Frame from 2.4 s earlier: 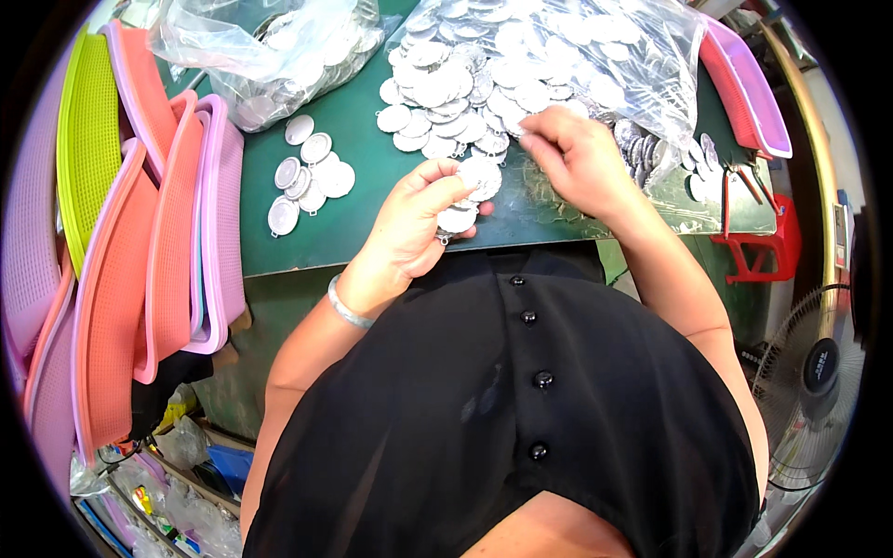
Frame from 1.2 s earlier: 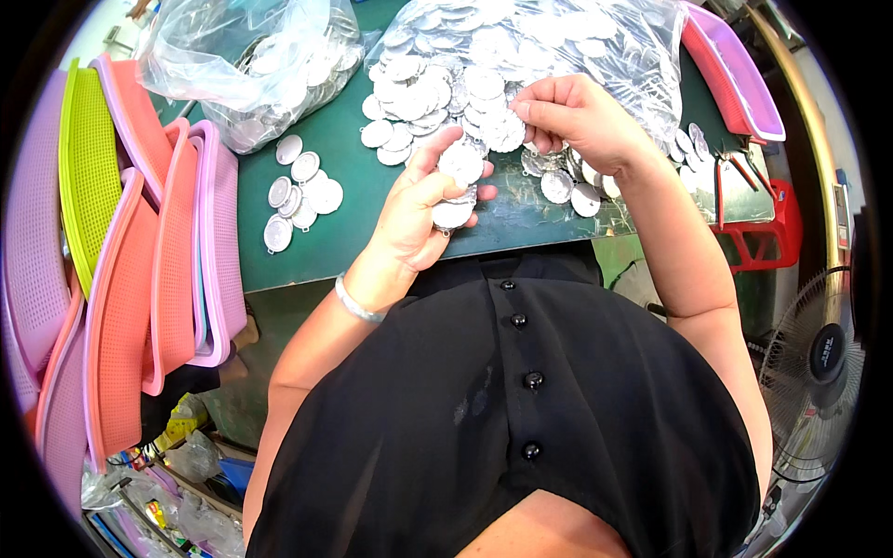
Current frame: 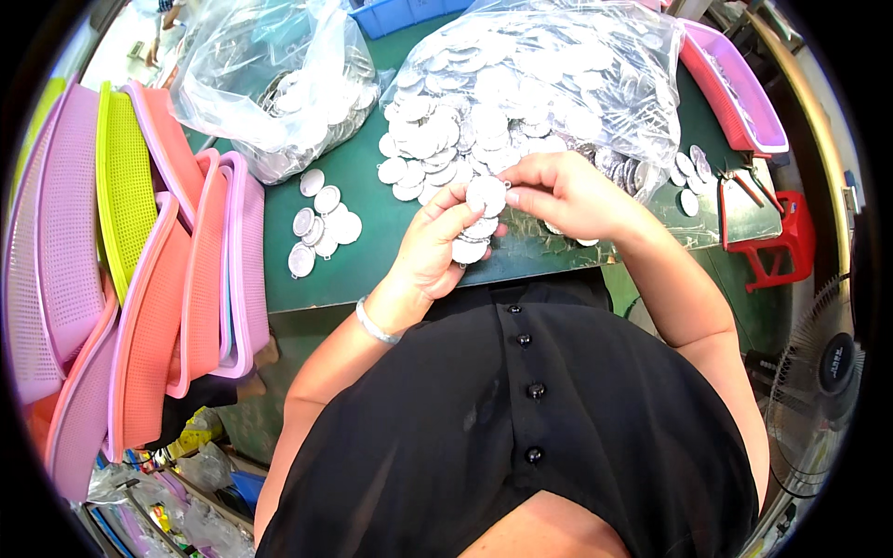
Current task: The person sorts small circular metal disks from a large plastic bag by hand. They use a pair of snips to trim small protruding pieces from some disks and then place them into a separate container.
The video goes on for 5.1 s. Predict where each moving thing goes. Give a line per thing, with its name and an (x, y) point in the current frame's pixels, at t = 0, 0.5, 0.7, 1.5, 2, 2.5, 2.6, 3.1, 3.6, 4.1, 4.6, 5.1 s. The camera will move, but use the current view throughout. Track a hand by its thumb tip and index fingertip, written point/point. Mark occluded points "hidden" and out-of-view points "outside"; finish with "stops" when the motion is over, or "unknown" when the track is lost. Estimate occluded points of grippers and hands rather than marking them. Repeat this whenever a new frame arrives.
stack of silver metal disks: (476, 227) (300, 64) (196, 31) hidden hidden hidden hidden hidden hidden hidden hidden hidden
stack of silver metal disks: hidden hidden hidden hidden hidden hidden hidden hidden hidden (485, 154) (471, 170) (474, 202)
silver metal disk: hidden hidden hidden hidden (487, 121) (503, 135) (502, 136) hidden hidden hidden hidden hidden
left hand: (477, 201)/(484, 188) (299, 56)/(290, 40) (192, 13)/(180, 12) (275, 35)/(269, 28) (478, 146)/(462, 120) (494, 141)/(482, 134) (496, 143)/(483, 137) (482, 167)/(474, 129) (485, 164)/(487, 142) (469, 144)/(490, 152) (436, 148)/(473, 161) (480, 175)/(488, 176)
right hand: (514, 200)/(499, 188) (541, 139)/(528, 127) (546, 130)/(523, 112) (537, 121)/(520, 109) (512, 135)/(497, 113) (528, 142)/(521, 122) (522, 145)/(519, 132) (493, 42)/(494, 46) outside (527, 198)/(520, 165) (524, 190)/(521, 156) (517, 201)/(510, 161)

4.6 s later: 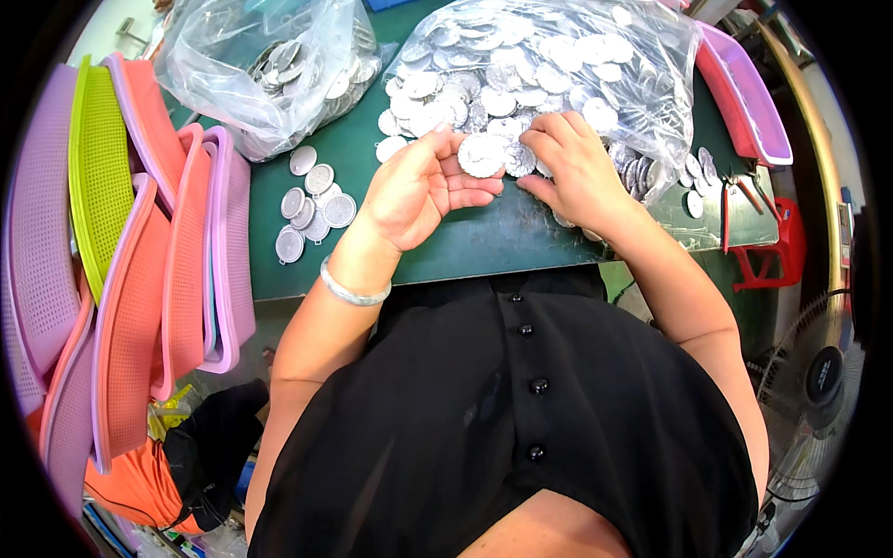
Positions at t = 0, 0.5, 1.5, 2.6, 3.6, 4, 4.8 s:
stack of silver metal disks: (481, 155) (482, 189) (482, 181) (489, 195) (508, 200) (494, 199) (488, 202)
left hand: (445, 128)/(483, 146) (491, 161)/(497, 162) (486, 174)/(490, 157) (500, 171)/(507, 167) (524, 174)/(523, 172) (498, 170)/(505, 171) (485, 157)/(506, 170)
right hand: (533, 179)/(532, 143) (527, 191)/(522, 149) (564, 129)/(556, 131) (564, 167)/(568, 141) (573, 177)/(576, 158) (570, 178)/(577, 172) (580, 140)/(571, 146)

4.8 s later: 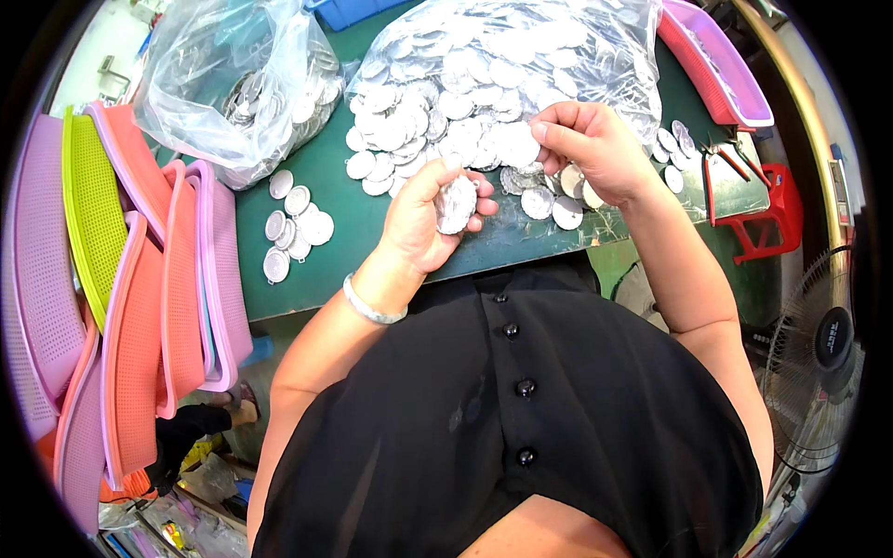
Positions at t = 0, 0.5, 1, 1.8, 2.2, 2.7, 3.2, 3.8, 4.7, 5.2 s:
stack of silver metal disks: (455, 204) (444, 211) (428, 219) (427, 223) (432, 219) (437, 209) (421, 212) (442, 211) (206, 44) hidden
left hand: (446, 160)/(469, 170) (435, 174)/(465, 169) (429, 183)/(442, 173) (423, 195)/(436, 181) (428, 184)/(444, 170) (433, 172)/(439, 160) (424, 194)/(428, 167) (443, 175)/(453, 172) (187, 21)/(195, 5) (212, 27)/(215, 10)
right hand: (537, 130)/(530, 138) (503, 163)/(494, 134) (475, 156)/(475, 147) (484, 144)/(480, 129) (480, 121)/(483, 123) (482, 137)/(477, 131) (485, 141)/(490, 135) (483, 164)/(474, 161) (475, 80)/(464, 74) (486, 160)/(472, 145)

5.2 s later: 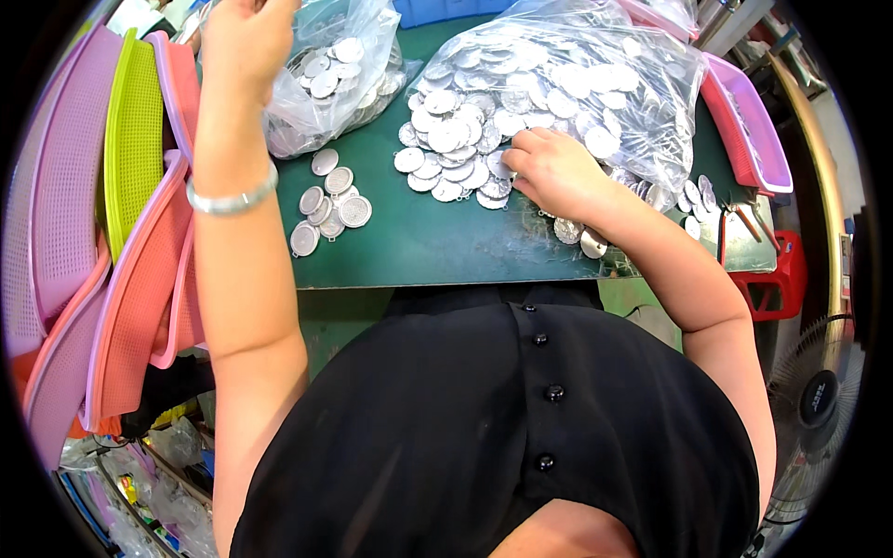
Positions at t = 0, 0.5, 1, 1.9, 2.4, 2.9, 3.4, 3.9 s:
stack of silver metal disks: hidden (486, 181) (442, 211) (456, 220) (444, 212) (433, 215) (437, 221) (430, 202)
silver metal disk with loop: hidden hidden hidden (484, 196) (479, 199) (479, 207) (485, 217) (478, 208)
left hand: outside (470, 186)/(481, 170) (438, 197)/(447, 195) (468, 202)/(473, 198) (462, 204)/(464, 193) (465, 207)/(466, 197) (476, 219)/(477, 209) (466, 198)/(466, 187)
right hand: (525, 180)/(515, 163) (506, 172)/(504, 177) (505, 198)/(506, 182) (514, 176)/(518, 161) (509, 173)/(509, 159) (496, 186)/(487, 189) (495, 201)/(494, 206) (501, 204)/(497, 208)

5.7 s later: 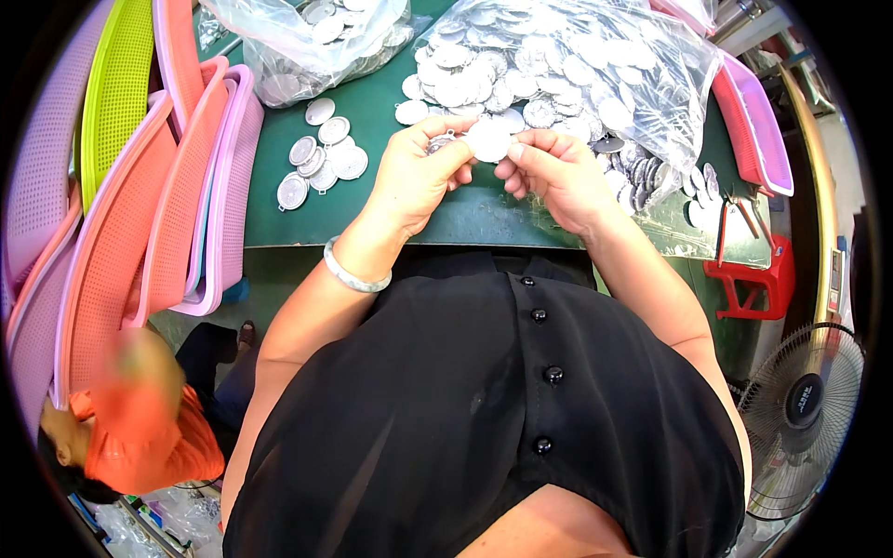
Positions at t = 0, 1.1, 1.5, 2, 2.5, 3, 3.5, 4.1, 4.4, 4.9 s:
stack of silver metal disks: (442, 145) (458, 164) (455, 186) (449, 185) (461, 185) (426, 178) (416, 182) (436, 180) (431, 181) (429, 174)
silver metal disk: hidden hidden hidden (511, 123) (494, 146) hidden hidden hidden hidden hidden
left hand: (475, 145)/(477, 126) (467, 156)/(483, 127) (457, 155)/(475, 145) (456, 158)/(473, 147) (474, 154)/(481, 145) (433, 168)/(445, 142) (425, 161)/(434, 146) (445, 149)/(451, 141) stops
right hand: (516, 147)/(501, 150) (514, 148)/(507, 154) (502, 168)/(504, 152) (532, 127)/(533, 121) (518, 143)/(510, 143) outside (479, 145)/(489, 133) (482, 130)/(484, 136) (498, 167)/(492, 136) (500, 136)/(501, 137)

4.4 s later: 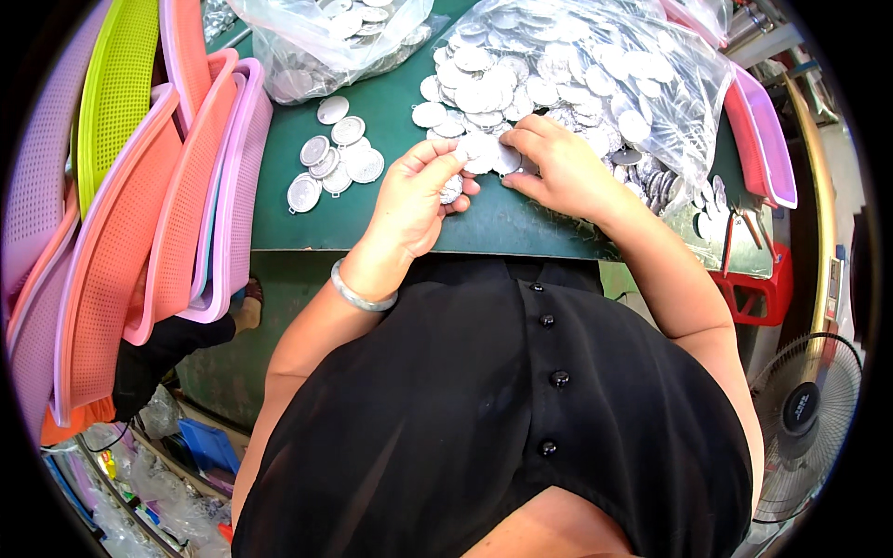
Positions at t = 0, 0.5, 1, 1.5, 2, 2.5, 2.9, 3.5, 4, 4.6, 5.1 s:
stack of silver metal disks: (449, 187) (448, 180) (461, 188) (458, 187) (462, 185) (454, 187) (473, 191) (482, 194) (562, 189) (611, 190) (627, 194)
red-handled snips: (727, 237) (727, 237) (727, 237) (727, 237) (727, 237) (727, 237) (727, 237) (727, 237) (727, 237) (737, 233) (697, 229)
left hand: (458, 153)/(465, 149) (459, 156)/(465, 143) (472, 157)/(475, 152) (470, 161)/(474, 157) (471, 163)/(475, 159) (460, 158)/(466, 148) (490, 163)/(492, 163) (490, 165)/(491, 164) (577, 187)/(572, 179) (630, 188)/(626, 184) (648, 198)/(645, 193)
right hand: (516, 174)/(511, 142) (520, 143)/(520, 143) (528, 189)/(537, 160) (529, 184)/(538, 162) (525, 187)/(523, 159) (534, 165)/(536, 153) (536, 143)/(544, 135) (535, 175)/(531, 172) (720, 223)/(747, 199) (737, 246)/(748, 228) (690, 252)/(701, 216)

